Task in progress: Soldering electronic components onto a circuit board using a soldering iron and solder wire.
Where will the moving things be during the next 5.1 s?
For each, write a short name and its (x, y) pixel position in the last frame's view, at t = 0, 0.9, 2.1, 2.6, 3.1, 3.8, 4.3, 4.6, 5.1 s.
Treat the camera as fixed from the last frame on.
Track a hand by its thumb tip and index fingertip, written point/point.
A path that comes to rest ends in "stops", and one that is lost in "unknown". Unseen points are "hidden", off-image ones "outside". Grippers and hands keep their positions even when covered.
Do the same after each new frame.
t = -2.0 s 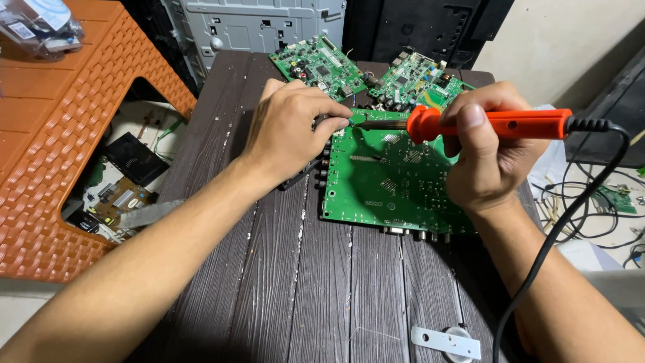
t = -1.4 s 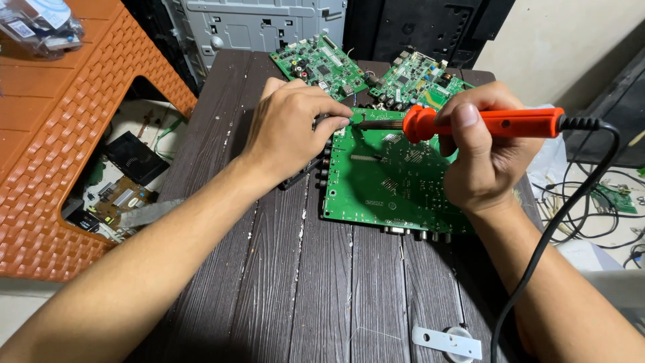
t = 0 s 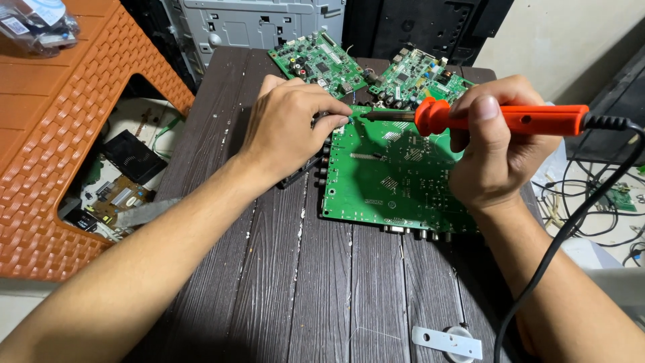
left hand: (347, 117)/(349, 115) (348, 118)/(350, 114) (314, 133)/(321, 131) (329, 130)/(324, 127) (342, 126)/(340, 121) (340, 101)/(336, 112) (351, 115)/(345, 115) (353, 114)/(340, 120) (335, 125)/(348, 116)

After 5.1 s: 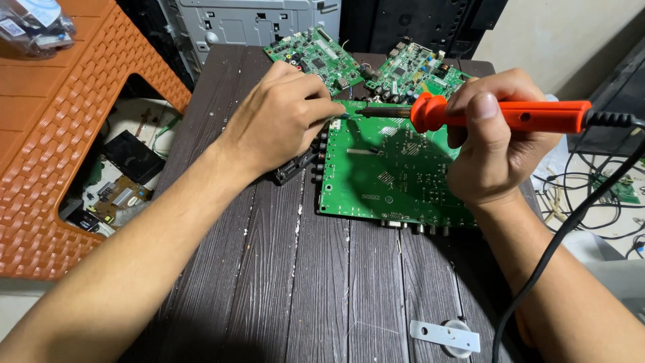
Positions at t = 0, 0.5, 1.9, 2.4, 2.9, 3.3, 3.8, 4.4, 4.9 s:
orange soldering iron: (458, 114) (448, 114) stops
left hand: (330, 121)/(343, 111) (333, 121)/(345, 100) (329, 117)/(344, 98) (326, 101)/(326, 100) (328, 102)/(326, 93) stops
right hand: (485, 96)/(458, 110) (472, 95)/(449, 109) stops

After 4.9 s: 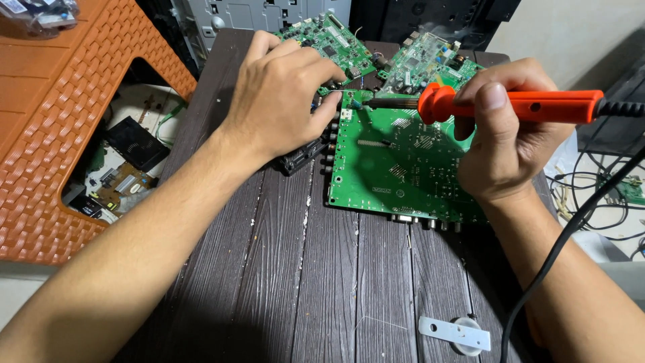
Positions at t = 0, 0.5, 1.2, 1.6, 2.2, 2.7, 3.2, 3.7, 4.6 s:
left hand: (343, 90)/(340, 79) (343, 91)/(339, 82) (334, 89)/(334, 86) (337, 89)/(334, 85) (335, 90)/(331, 92) stops

